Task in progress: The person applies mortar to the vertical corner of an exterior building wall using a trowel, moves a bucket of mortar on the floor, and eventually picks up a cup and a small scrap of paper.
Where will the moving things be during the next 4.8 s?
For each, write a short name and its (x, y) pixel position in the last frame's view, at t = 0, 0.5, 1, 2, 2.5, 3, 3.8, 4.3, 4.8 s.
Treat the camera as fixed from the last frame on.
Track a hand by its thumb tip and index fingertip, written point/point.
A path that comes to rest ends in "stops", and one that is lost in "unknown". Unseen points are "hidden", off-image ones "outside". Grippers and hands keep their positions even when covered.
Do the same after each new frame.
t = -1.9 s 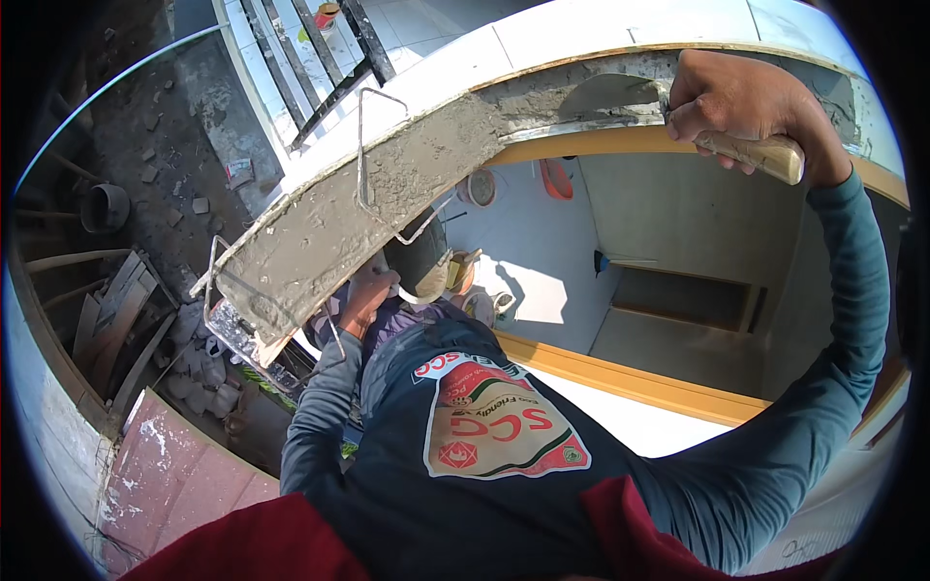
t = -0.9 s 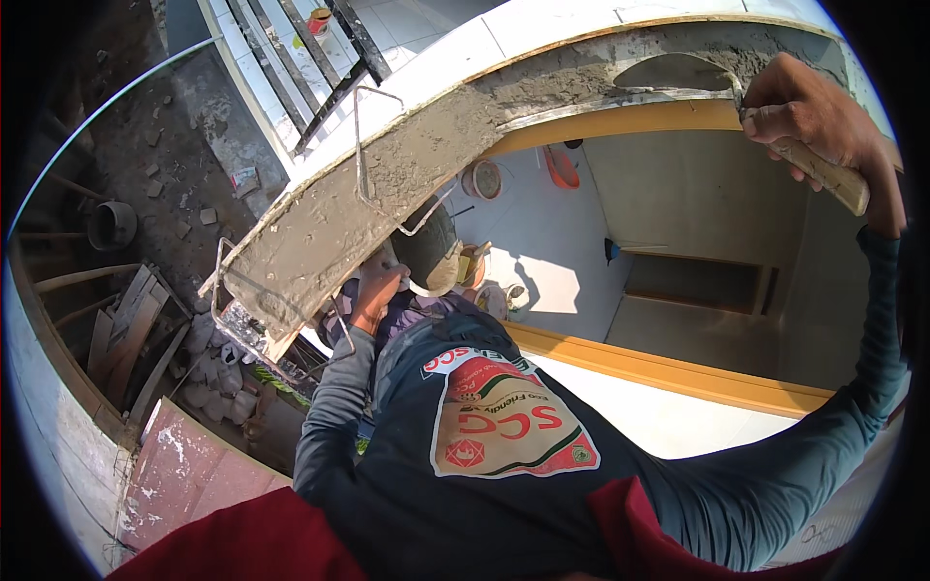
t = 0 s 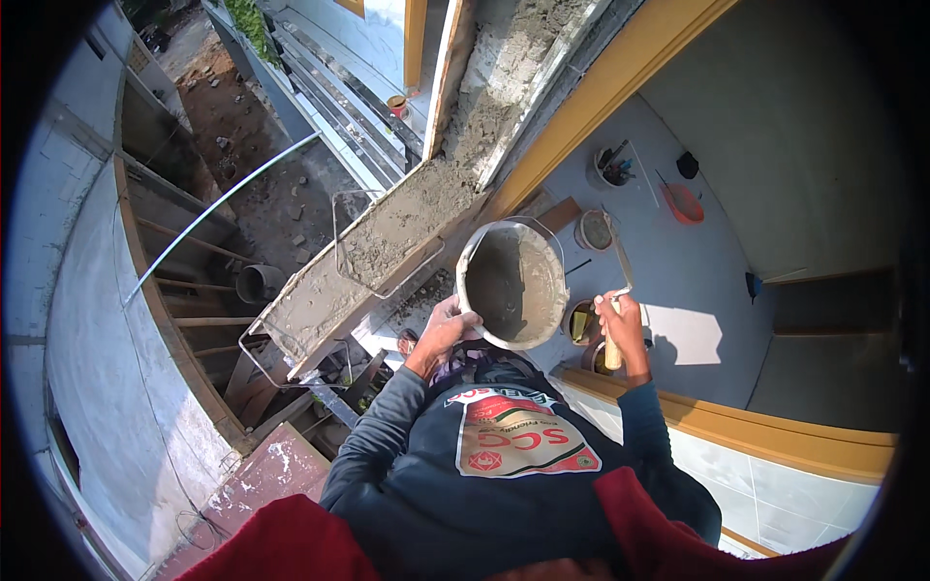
wooden-handled steel trowel: (622, 288) (625, 295) (643, 311) (641, 320) (633, 310) (633, 301) (640, 291) (629, 294) (650, 296)
mortar bucket with wire handle: (511, 285) (549, 277) (577, 282) (570, 292) (559, 284) (566, 283) (567, 274) (560, 278) (585, 286)
left hand: (477, 318)/(480, 307) (503, 298)/(496, 292) (477, 104)/(463, 104) (483, 114)/(468, 108) (482, 110)/(463, 108) (457, 119)/(454, 114) (463, 195)/(455, 181) (459, 245)/(442, 254) (424, 223)/(420, 216)
right hand: (592, 300)/(597, 303) (602, 301)/(600, 299) (620, 311)/(623, 311) (616, 318)/(619, 312) (607, 308)/(611, 303) (609, 302)/(611, 300) (613, 289)/(618, 289) (605, 293)/(606, 288) (626, 297)/(629, 297)

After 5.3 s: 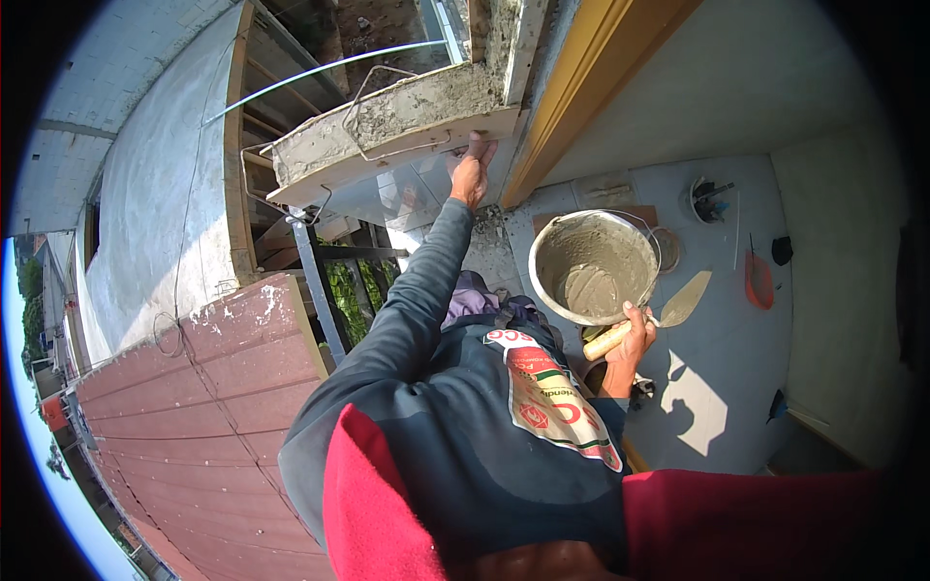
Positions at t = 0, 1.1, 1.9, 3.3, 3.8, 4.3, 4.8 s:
wooden-handled steel trowel: (655, 320) (657, 302) (638, 317) (622, 298) (623, 281) (536, 191) (522, 157)
mortar bucket with wire handle: (593, 267) (586, 259) (571, 268) (547, 242) (516, 251) (486, 230) (482, 232)
left hand: (469, 134)/(477, 130) (294, 230)/(281, 234) (303, 184)/(293, 181) (405, 229)/(397, 222) (459, 272)/(457, 242) (455, 256)/(447, 237) (450, 251)/(445, 236)
right hand: (630, 304)/(636, 306) (628, 288)/(637, 288) (612, 302)/(621, 303) (595, 285)/(602, 292) (584, 281)/(595, 284) (507, 195)/(510, 207) (499, 159)/(504, 183)

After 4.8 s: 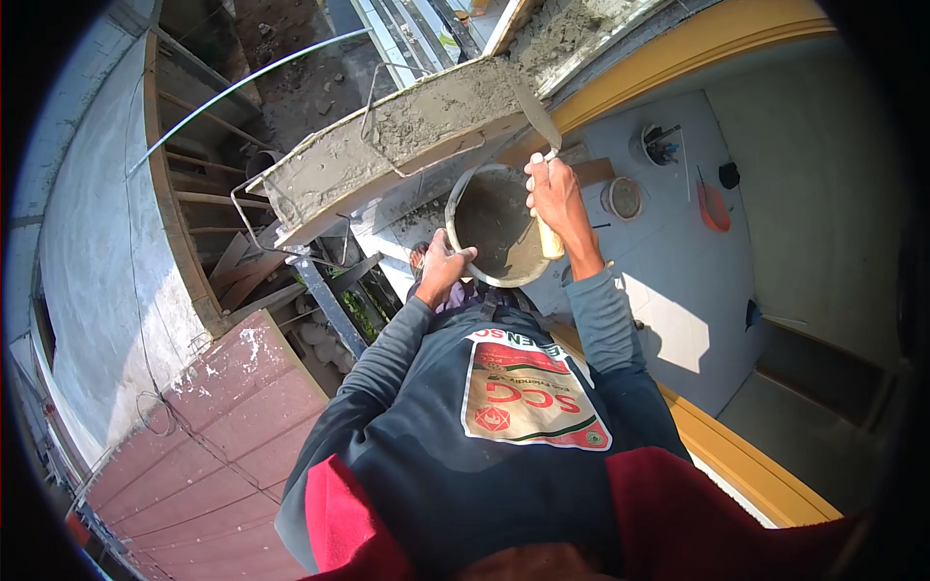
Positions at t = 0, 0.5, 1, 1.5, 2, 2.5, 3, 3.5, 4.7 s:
wooden-handled steel trowel: (549, 153) (550, 207) (569, 269) (526, 269) (491, 228) (474, 223) (476, 220) (474, 220) (452, 269)
mortar bucket with wire handle: (498, 225) (500, 222) (466, 258) (439, 276) (428, 277) (423, 282) stops
left hand: (471, 251)/(459, 236) (480, 249)/(470, 244) (455, 288)/(444, 285) (438, 306)/(429, 304) (432, 302)/(426, 298) (427, 306)/(422, 304) (425, 308)/(421, 307) (425, 307)/(421, 305) (418, 310)/(419, 313)
right hand: (530, 156)/(530, 178) (537, 217)/(534, 228) (553, 279)/(553, 278) (520, 273)/(524, 278) (490, 234)/(493, 230) (476, 232)/(477, 225) (480, 233)/(479, 225) (479, 232)/(479, 227) (441, 241)/(443, 241)

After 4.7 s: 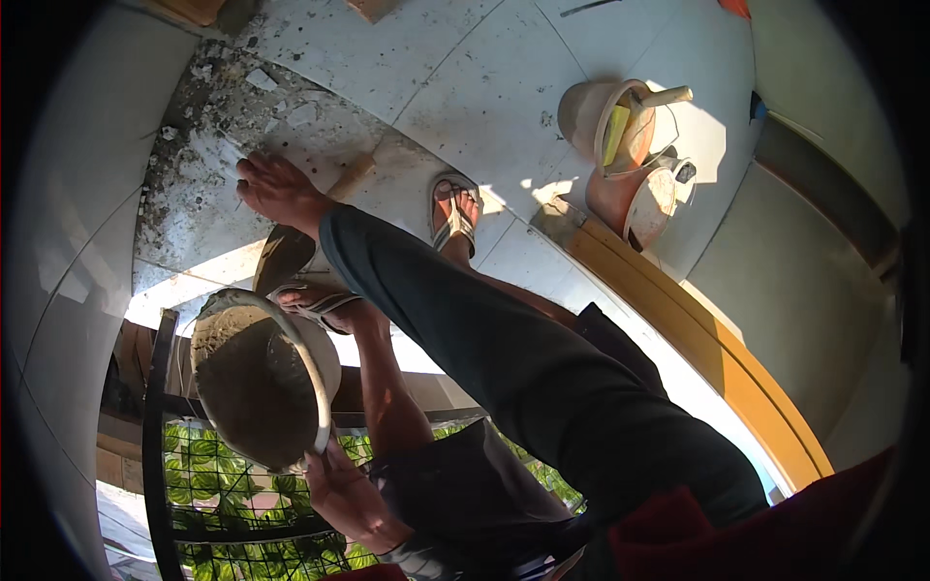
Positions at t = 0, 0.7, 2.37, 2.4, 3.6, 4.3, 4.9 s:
wooden-handled steel trowel: (308, 221) (308, 221) (291, 59) (290, 55) (338, 106) (243, 186) (349, 263)
mortar bucket with wire handle: (264, 378) (295, 367) (230, 414) (231, 415) (228, 416) (226, 414) (260, 372)
small white scrap: (227, 154) (702, 196) hidden hidden hidden hidden hidden
left hand: (304, 457)/(307, 434) (304, 423)/(306, 403) (316, 460)/(301, 454) (316, 459)/(301, 453) (315, 459)/(302, 453) (314, 456)/(298, 450) (345, 408)/(330, 406)
right hand: (243, 194)/(247, 189) (702, 205)/(710, 211) (301, 102)/(307, 79) (301, 91)/(303, 67) (367, 116)/(346, 102) (248, 201)/(263, 195) (402, 277)/(371, 257)

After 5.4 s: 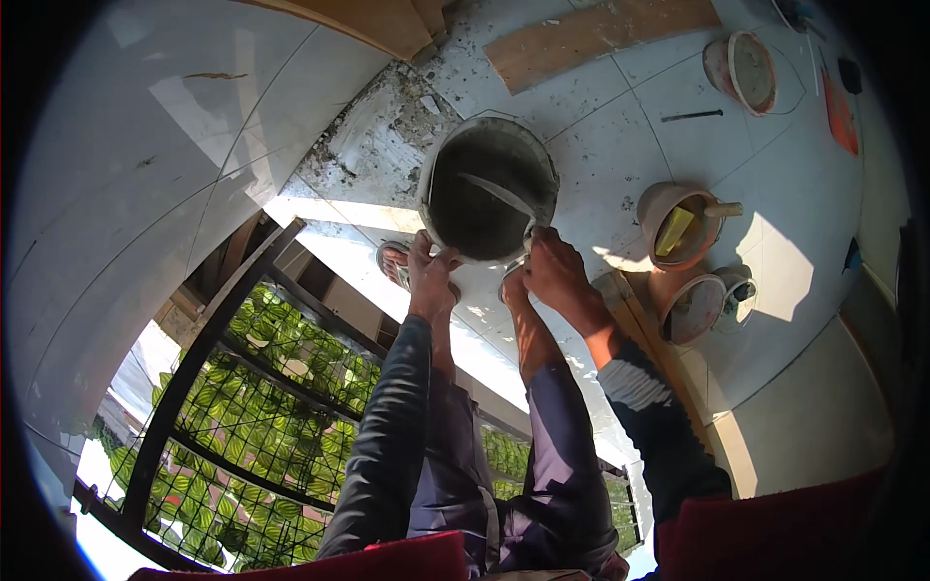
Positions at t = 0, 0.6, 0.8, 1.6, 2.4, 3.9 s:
wooden-handled steel trowel: (529, 221) (570, 206) (572, 196) (617, 251) (616, 243) (749, 323)
mortar bucket with wire handle: (488, 190) (565, 165) (577, 167) (597, 170) stops
left hand: (454, 249)/(449, 234) (511, 206)/(507, 184) (512, 201)/(509, 179) (364, 368)/(350, 354) (493, 452)/(451, 405) unknown
right hand: (530, 263)/(536, 243) (557, 227)/(566, 223) (555, 215)/(562, 211) (600, 268)/(598, 270) (597, 259)/(602, 262) (727, 317)/(716, 309)

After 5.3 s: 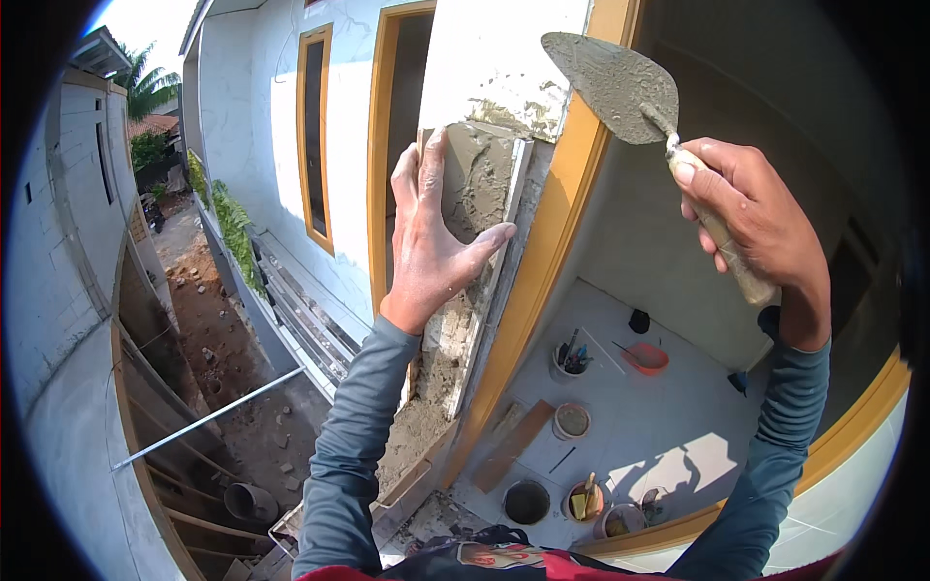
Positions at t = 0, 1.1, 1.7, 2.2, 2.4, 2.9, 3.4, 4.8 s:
wooden-handled steel trowel: (666, 138) (575, 99) (592, 121) (591, 129) (584, 164) (607, 158) (610, 160) (564, 274)
left hand: (513, 230)/(434, 131) (427, 96)/(437, 81) (417, 112)/(428, 81) (401, 107)/(426, 87) (406, 109)/(430, 86) (413, 103)/(438, 81) (415, 102)/(434, 81) (463, 125)/(439, 83)
right hand: (682, 168)/(689, 199) (600, 121)/(625, 149) (616, 181)/(633, 182) (625, 195)/(625, 163) (605, 246)/(608, 202) (627, 242)/(627, 186) (625, 250)/(627, 198) (561, 328)/(551, 304)

